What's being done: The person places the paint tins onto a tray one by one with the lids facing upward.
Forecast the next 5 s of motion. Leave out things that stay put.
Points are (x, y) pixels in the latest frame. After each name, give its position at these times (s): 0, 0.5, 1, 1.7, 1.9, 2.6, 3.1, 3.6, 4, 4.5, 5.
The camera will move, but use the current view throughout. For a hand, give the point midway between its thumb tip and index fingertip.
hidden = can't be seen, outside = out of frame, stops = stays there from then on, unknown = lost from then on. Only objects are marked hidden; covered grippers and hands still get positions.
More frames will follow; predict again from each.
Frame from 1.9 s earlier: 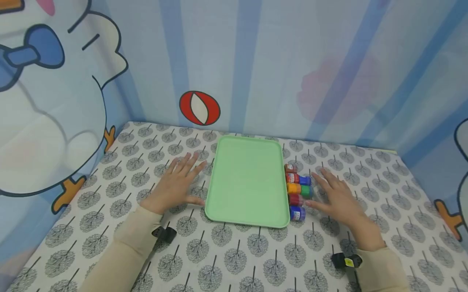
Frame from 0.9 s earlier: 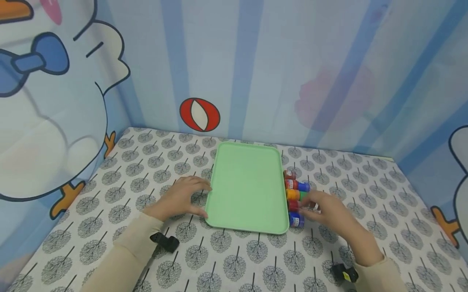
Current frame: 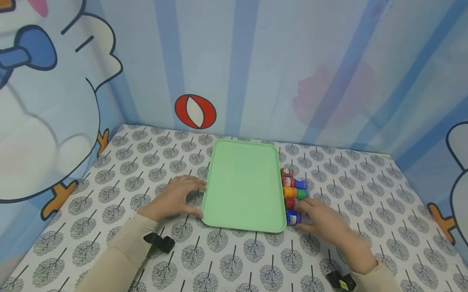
blue paint tin: (293, 217) (295, 218) (297, 217) (293, 211) (288, 211) (267, 211) (260, 214) stops
right hand: (290, 213) (290, 214) (291, 212) (287, 207) (282, 206) (262, 207) (254, 210) (253, 212) (254, 211) (255, 212) (260, 208)

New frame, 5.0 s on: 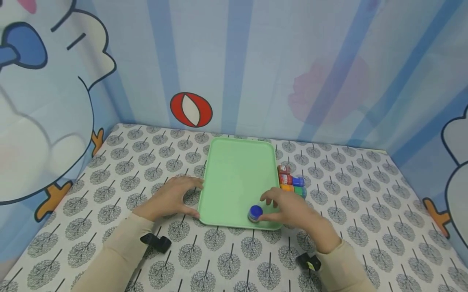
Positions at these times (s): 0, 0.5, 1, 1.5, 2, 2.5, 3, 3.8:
right hand: (257, 206) (269, 196) (285, 195) (287, 197) (285, 199) (285, 200) (286, 198) (280, 194)

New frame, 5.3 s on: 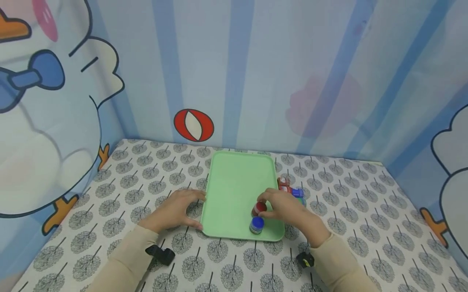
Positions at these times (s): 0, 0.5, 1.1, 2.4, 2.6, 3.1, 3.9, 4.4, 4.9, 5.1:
right hand: (256, 204) (253, 204) (253, 203) (284, 193) (285, 193) (284, 196) (282, 199) (282, 199) (282, 196) (282, 195)

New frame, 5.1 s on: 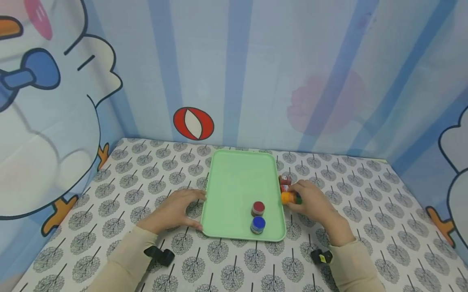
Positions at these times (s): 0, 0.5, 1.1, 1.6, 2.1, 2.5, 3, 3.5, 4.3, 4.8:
yellow-orange paint tin: (288, 198) (287, 197) (281, 196) (274, 195) (263, 194) (259, 194) stops
right hand: (283, 194) (282, 193) (276, 192) (269, 190) (259, 191) (255, 190) (254, 191) (254, 191) (258, 187) (265, 185)

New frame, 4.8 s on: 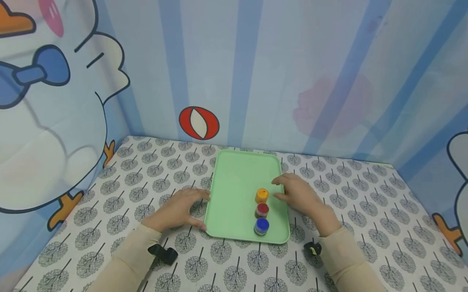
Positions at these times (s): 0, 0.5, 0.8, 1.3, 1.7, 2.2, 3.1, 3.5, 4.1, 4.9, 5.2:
bright red paint tin: hidden (290, 191) (290, 191) (290, 191) (290, 191) (290, 192) (290, 192) (291, 191) (290, 189) (282, 187) (278, 186)
right hand: (270, 186) (276, 186) (279, 186) (284, 187) (287, 187) (285, 189) (286, 191) (286, 189) (285, 187) (274, 183) (270, 183)

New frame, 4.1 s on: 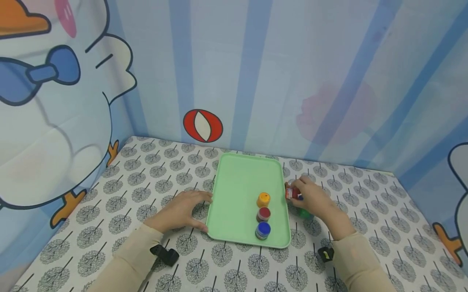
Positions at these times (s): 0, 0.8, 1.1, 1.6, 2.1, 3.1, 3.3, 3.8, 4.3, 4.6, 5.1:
bright red paint tin: (292, 193) (284, 191) (280, 190) (270, 189) (267, 188) stops
right hand: (286, 191) (276, 187) (271, 187) (265, 186) (262, 185) (264, 185) (265, 185) (272, 184) (282, 184) (286, 182) (288, 182)

